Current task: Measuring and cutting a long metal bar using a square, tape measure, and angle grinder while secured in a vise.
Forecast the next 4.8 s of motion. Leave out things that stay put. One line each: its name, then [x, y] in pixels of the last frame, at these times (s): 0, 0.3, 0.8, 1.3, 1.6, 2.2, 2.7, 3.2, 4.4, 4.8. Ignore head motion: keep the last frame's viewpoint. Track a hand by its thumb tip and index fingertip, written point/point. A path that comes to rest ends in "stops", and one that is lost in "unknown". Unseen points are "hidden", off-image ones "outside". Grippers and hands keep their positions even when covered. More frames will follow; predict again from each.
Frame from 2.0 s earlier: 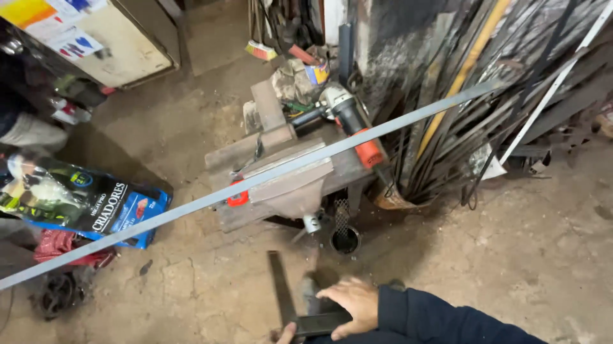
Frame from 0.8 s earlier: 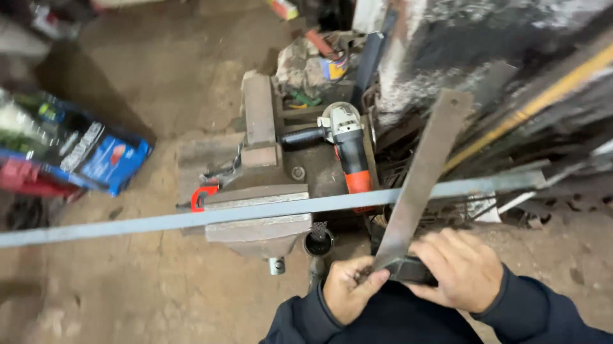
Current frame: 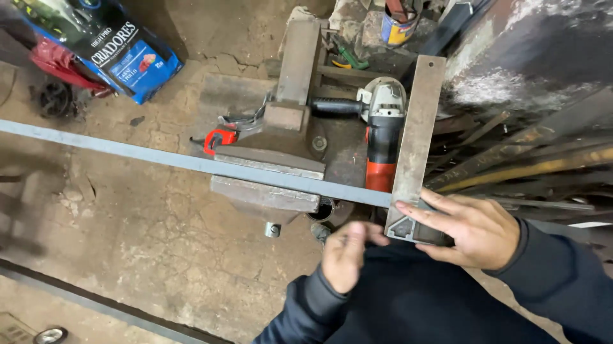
steel try square: [413, 162] [408, 165] [409, 156] [403, 159] [403, 160] [409, 163] [411, 163] [410, 165] [411, 161] [439, 173]
thin metal scriber: hidden hidden [298, 257] [298, 264] [293, 268] [312, 266] [318, 255] [341, 246] [356, 253] [344, 300]
left hand: [361, 226]/[379, 234] [300, 240]/[324, 263] [293, 239]/[321, 265] [271, 249]/[305, 270] [249, 259]/[292, 276] [238, 283]/[294, 285] [246, 278]/[300, 273] [279, 274]/[331, 261] [334, 256]/[356, 275] [353, 269]/[360, 295]
right hand: [427, 251]/[395, 204] [423, 251]/[387, 206] [425, 253]/[392, 206] [416, 249]/[389, 207] [417, 252]/[385, 207] [431, 256]/[388, 207] [430, 258]/[388, 207] [430, 257]/[385, 208] [430, 256]/[388, 208] [443, 260]/[423, 222]

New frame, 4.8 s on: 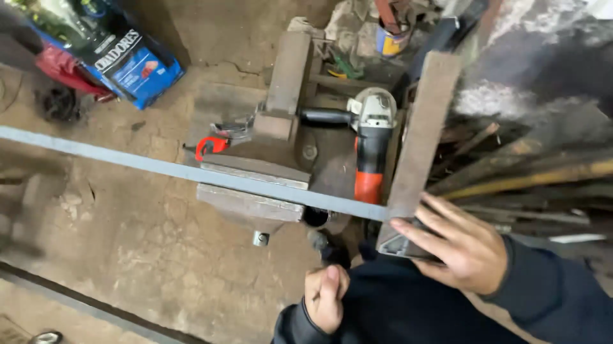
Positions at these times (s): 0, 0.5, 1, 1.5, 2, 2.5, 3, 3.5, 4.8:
steel try square: [414, 167] [482, 185] [430, 181] [364, 162] [358, 160] [356, 156] [352, 159] [353, 157] [349, 170]
thin metal scriber: [321, 292] [321, 277] [321, 262] [322, 246] [317, 235] [286, 240] [249, 246] [269, 231] hidden
left hand: [330, 262]/[337, 287] [414, 294]/[405, 262] [390, 275]/[392, 255] [348, 236]/[358, 227] [342, 225]/[353, 219] [296, 226]/[314, 230] [177, 288]/[236, 276] [203, 270]/[263, 256] [287, 244]/[299, 268]
right hand: [416, 253]/[396, 216] [447, 279]/[433, 252] [413, 277]/[399, 249] [372, 249]/[356, 198] [376, 245]/[337, 199] [372, 244]/[332, 199] [368, 246]/[327, 200] [369, 246]/[326, 200] [360, 244]/[328, 203]

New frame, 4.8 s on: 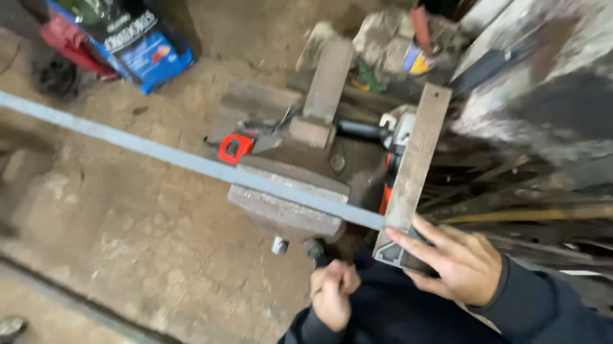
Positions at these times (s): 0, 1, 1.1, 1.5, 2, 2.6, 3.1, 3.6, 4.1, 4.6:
steel try square: [408, 186] [379, 170] [380, 169] [381, 168] [384, 168] [389, 168] [255, 166] [243, 199] [228, 210] [191, 221]
thin metal scriber: hidden [277, 285] [283, 277] [299, 254] [311, 244] [326, 268] [296, 265] [309, 271] [295, 286] [259, 293]
left hand: [329, 257]/[340, 283] [269, 276]/[286, 295] [263, 279]/[284, 296] [269, 258]/[298, 275] [287, 241]/[310, 260] [339, 256]/[340, 264] [301, 256]/[302, 257] [288, 254]/[293, 245] [277, 265]/[282, 258] [240, 273]/[248, 277]
right hand: [413, 263]/[387, 220] [393, 259]/[358, 211] [394, 262]/[359, 211] [397, 260]/[359, 211] [396, 261]/[360, 211] [391, 253]/[370, 215] [479, 314]/[492, 307] [592, 273]/outside [555, 276]/[591, 246] [508, 267]/[536, 237]

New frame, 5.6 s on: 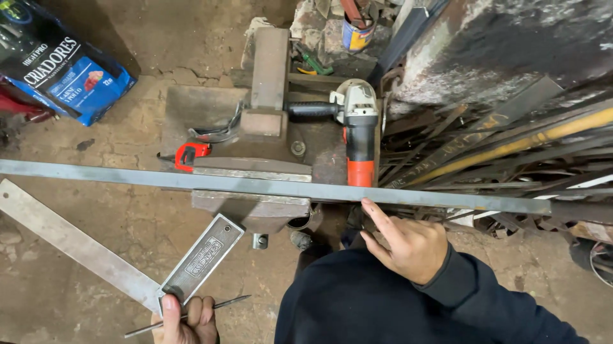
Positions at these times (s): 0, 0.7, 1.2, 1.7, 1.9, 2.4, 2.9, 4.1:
steel try square: [101, 261] [63, 271] [48, 286] [54, 230] [79, 195] [105, 187] [114, 194] [136, 199]
thin metal scriber: [188, 316] [151, 327] [148, 331] [137, 288] [120, 267] [123, 260] [116, 265] [148, 260]
left hand: [166, 300]/[171, 303] [129, 312]/[138, 306] [124, 318]/[132, 312] [135, 287]/[156, 280] [128, 264]/[145, 262] [138, 260]/[157, 251] [140, 269]/[155, 268] [149, 228]/[151, 231]
right hand: [367, 231]/[366, 198] [310, 227]/[297, 197] [275, 223]/[266, 190] [274, 219]/[263, 186] [278, 219]/[269, 187] [276, 215]/[269, 182] [274, 216]/[269, 182] [242, 284]/[254, 276]

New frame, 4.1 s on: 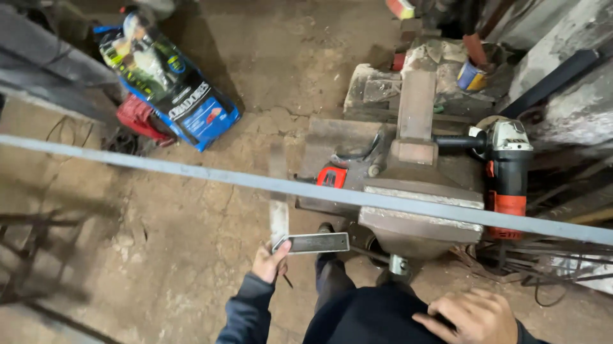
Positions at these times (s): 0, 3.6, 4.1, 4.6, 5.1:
steel try square: [279, 215] [343, 136] stops
long gray flat metal bar: [340, 195] [375, 217] [382, 213] [381, 208] [388, 208]
steel vise handle: [370, 255] [382, 271] [383, 275] [506, 299] [380, 263]
left hand: [287, 244]/[286, 248] [304, 211]/[313, 205] [341, 214]/[340, 210] [348, 210]/[345, 208] [354, 208]/[347, 202]
right hand: [422, 314]/[439, 308] [312, 250]/[326, 268] [312, 254]/[327, 271] [543, 295]/[576, 316] [357, 266]/[378, 257]

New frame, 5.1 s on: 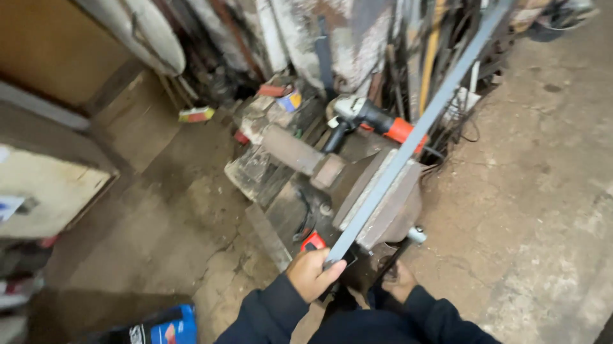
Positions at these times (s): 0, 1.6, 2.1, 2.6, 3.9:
red tape measure: [312, 243] hidden hidden outside [428, 229]
long gray flat metal bar: [351, 232] [333, 305] stops
steel vise handle: [391, 261] hidden hidden [378, 331] hidden

